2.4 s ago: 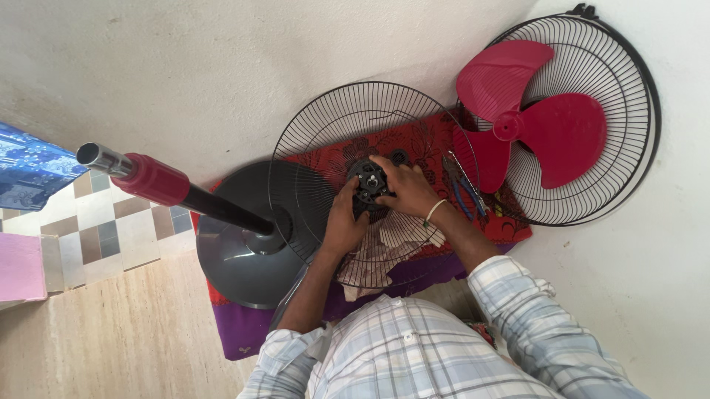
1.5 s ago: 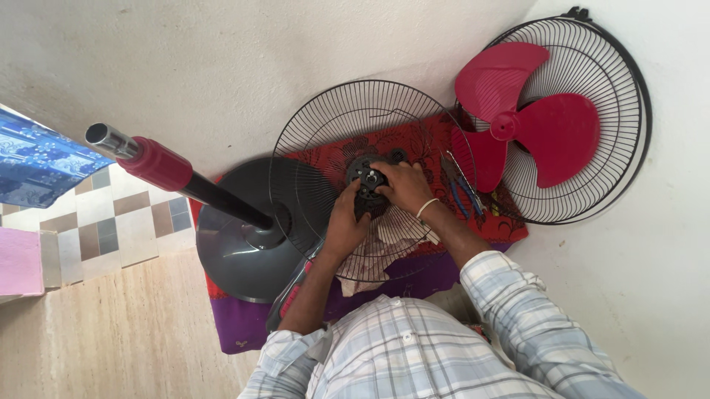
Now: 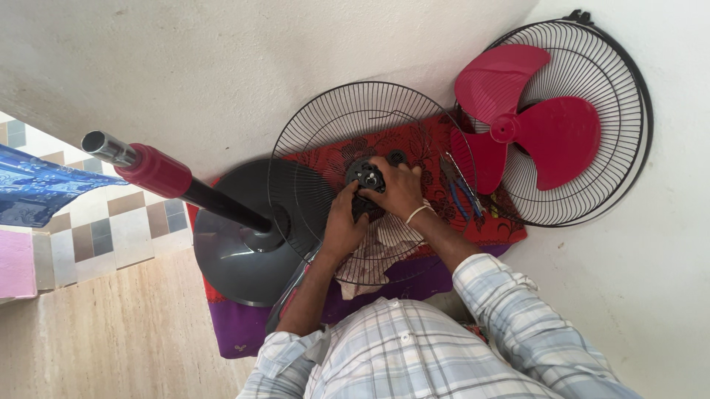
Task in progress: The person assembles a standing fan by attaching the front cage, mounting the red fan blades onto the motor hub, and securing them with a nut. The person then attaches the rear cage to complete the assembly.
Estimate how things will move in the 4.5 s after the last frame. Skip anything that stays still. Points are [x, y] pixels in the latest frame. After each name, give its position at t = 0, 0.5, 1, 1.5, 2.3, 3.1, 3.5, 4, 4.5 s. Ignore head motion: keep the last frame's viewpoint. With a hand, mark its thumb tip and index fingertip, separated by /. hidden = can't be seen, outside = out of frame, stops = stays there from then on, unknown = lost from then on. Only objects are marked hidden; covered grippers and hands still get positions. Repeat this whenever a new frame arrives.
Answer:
red three-blade fan propeller: [504, 129] [504, 129] [504, 129] [504, 129] [504, 129] [514, 132] [509, 135] [500, 134] [536, 108]
left hand: [364, 217]/[354, 181] [364, 217]/[354, 182] [364, 217]/[354, 182] [365, 219]/[354, 183] [371, 220]/[357, 180] [377, 195]/[364, 171] [368, 198]/[369, 171] [353, 195]/[370, 173] [356, 198]/[354, 166]
right hand: [361, 196]/[372, 163] [364, 194]/[382, 178] [362, 192]/[373, 168] [374, 193]/[379, 173] [362, 182]/[381, 182] [561, 177]/[602, 153] [557, 164]/[605, 140] [567, 145]/[580, 145] [621, 133]/[617, 138]

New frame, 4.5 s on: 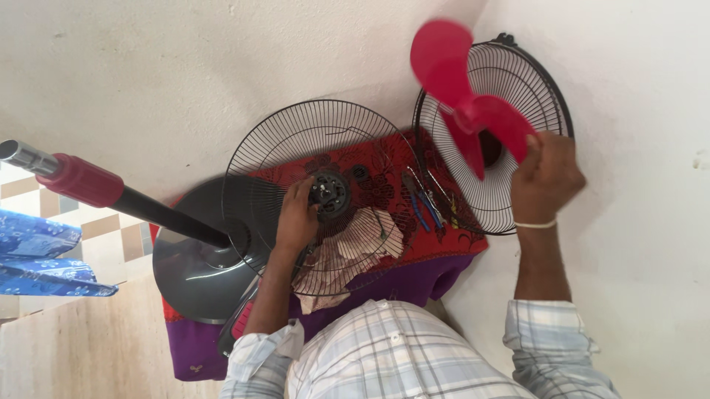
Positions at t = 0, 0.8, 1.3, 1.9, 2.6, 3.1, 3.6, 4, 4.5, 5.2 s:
red three-blade fan propeller: [468, 116] [353, 139] [365, 156] [407, 158] [385, 181] [376, 188] [387, 182] [392, 182] [375, 184] [343, 176]
wire fan guard with motor head: [324, 197] [287, 199] [287, 199] [287, 199] [287, 199] [287, 199] [287, 199] [287, 199] [287, 199] [299, 200]
left hand: [316, 208]/[312, 178] [284, 230]/[283, 203] [304, 260]/[308, 235] [308, 299]/[318, 244] [344, 259]/[337, 198] [338, 245]/[330, 191] [333, 235]/[318, 191] [323, 224]/[313, 193] [334, 235]/[329, 190] [313, 223]/[322, 187]
right hand: [538, 134]/[536, 139] [451, 156]/[452, 155] [341, 181]/[372, 140] [434, 187]/[423, 161] [425, 196]/[415, 173] [402, 196]/[389, 173] [412, 194]/[402, 170] [421, 187]/[404, 171] [430, 203]/[413, 183] [324, 182]/[346, 160]

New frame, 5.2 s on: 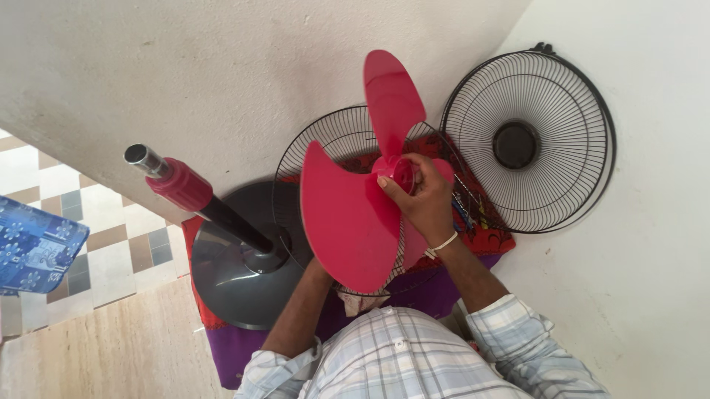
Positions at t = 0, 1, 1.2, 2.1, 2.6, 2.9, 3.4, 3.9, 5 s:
red three-blade fan propeller: [394, 175] [392, 170] [379, 170] [368, 182] [370, 182] [369, 180] [370, 180] [371, 183] [374, 185]
left hand: [379, 219]/[385, 184] [348, 218]/[345, 199] [330, 215]/[329, 204] [302, 226]/[294, 213] [306, 231]/[285, 212] [303, 229]/[282, 211] [303, 229]/[283, 209] [304, 230]/[285, 212] [356, 215]/[349, 187]
right hand: [383, 180]/[402, 159] [389, 166]/[401, 160] [363, 173]/[389, 159] [351, 189]/[381, 175] [351, 189]/[381, 174] [351, 186]/[382, 171] [351, 187]/[384, 173] [351, 193]/[384, 177] [367, 202]/[383, 168]

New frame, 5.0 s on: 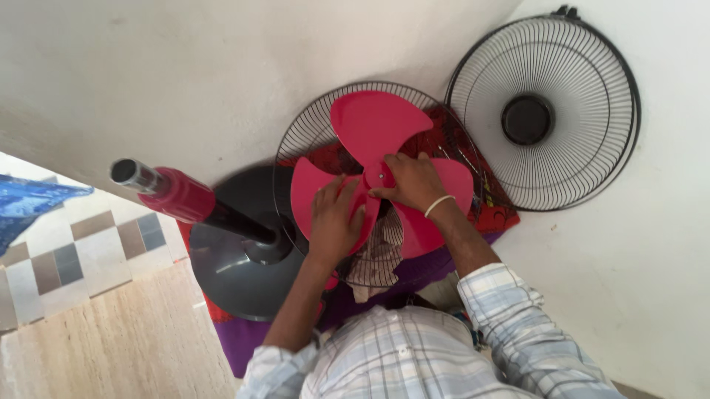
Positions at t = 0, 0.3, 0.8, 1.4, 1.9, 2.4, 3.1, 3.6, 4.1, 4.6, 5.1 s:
left hand: [362, 208]/[354, 180] [376, 194]/[372, 169] [377, 197]/[371, 172] [371, 197]/[372, 170] [369, 206]/[368, 173] [324, 205]/[315, 186] [305, 225]/[284, 202] [300, 222]/[287, 208] [287, 230]/[282, 211] stops
right hand: [372, 194]/[387, 157] [376, 197]/[386, 162] [377, 200]/[382, 160] [377, 200]/[385, 161] [390, 198]/[388, 158] [407, 169]/[420, 137] [429, 188]/[429, 179] [393, 206]/[403, 168] [367, 193]/[381, 166] [366, 195]/[374, 160] [384, 192]/[368, 196]

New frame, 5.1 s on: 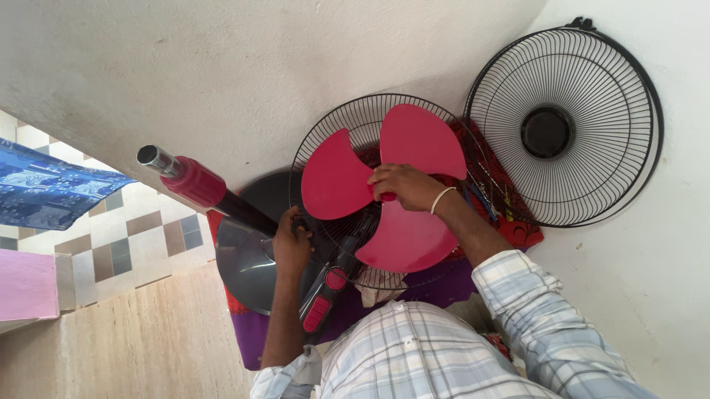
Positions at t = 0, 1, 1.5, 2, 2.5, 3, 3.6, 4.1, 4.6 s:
red three-blade fan propeller: [385, 184] [386, 187] [388, 186] [395, 184] [380, 189] [398, 184] [418, 182] [411, 187] [414, 187]
left hand: [300, 229]/[296, 209] [303, 227]/[297, 208] [306, 227]/[297, 208] [311, 225]/[297, 200] [361, 228]/[344, 198] [428, 229]/[410, 193] [429, 248]/[417, 222] [429, 244]/[422, 221] [426, 234]/[422, 213]
right hand: [396, 196]/[380, 200] [397, 197]/[373, 181] [396, 204]/[377, 178] [398, 202]/[387, 170] [526, 192]/[519, 184] [480, 204]/[480, 196] [441, 190]/[438, 184] [432, 189]/[432, 184] [458, 188]/[463, 185]

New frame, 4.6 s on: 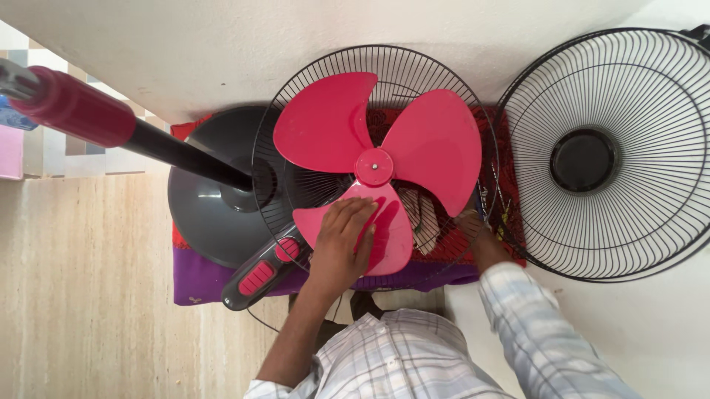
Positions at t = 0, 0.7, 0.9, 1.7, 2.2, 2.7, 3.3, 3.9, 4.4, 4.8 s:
red three-blade fan propeller: [374, 167] [366, 157] [362, 158] stops
black blade cap nut: hidden [385, 156] [362, 153] [358, 158] [359, 154] [355, 154] [356, 155] [354, 159] [357, 158] [358, 153]
left hand: [372, 228]/[375, 203] [350, 199]/[348, 172] [349, 191]/[341, 158] [348, 187]/[339, 157] stops
right hand: [446, 172]/[453, 171] [393, 168]/[391, 139] [376, 151]/[371, 131] [353, 177]/[356, 141] [366, 166]/[358, 138] [358, 168]/[360, 144] [361, 171]/[358, 136] [357, 171]/[352, 143] [368, 171]/[354, 147] [350, 172]/[377, 147]

